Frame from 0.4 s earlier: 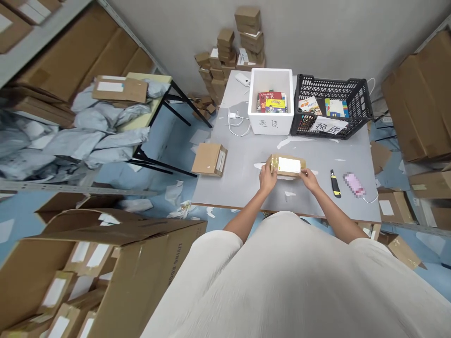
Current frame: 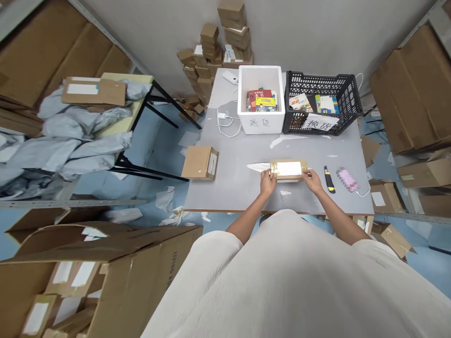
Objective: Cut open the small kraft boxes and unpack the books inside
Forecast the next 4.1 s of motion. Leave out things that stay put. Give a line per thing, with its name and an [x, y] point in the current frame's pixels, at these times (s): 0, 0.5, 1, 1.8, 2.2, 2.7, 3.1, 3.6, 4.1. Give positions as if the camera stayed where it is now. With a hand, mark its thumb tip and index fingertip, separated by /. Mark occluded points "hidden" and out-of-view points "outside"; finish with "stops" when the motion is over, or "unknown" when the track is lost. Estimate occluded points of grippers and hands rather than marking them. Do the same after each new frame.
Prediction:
black and yellow utility knife: [329, 180] [329, 180] [327, 176] [325, 178] [318, 171] [305, 158] [293, 169] stops
left hand: [275, 174]/[272, 168] [278, 177]/[279, 170] [277, 172]/[279, 174] [277, 185]/[283, 179] [276, 184]/[281, 176] stops
right hand: [301, 174]/[303, 173] [318, 181]/[317, 180] [327, 185]/[327, 180] [319, 180]/[326, 178] unknown

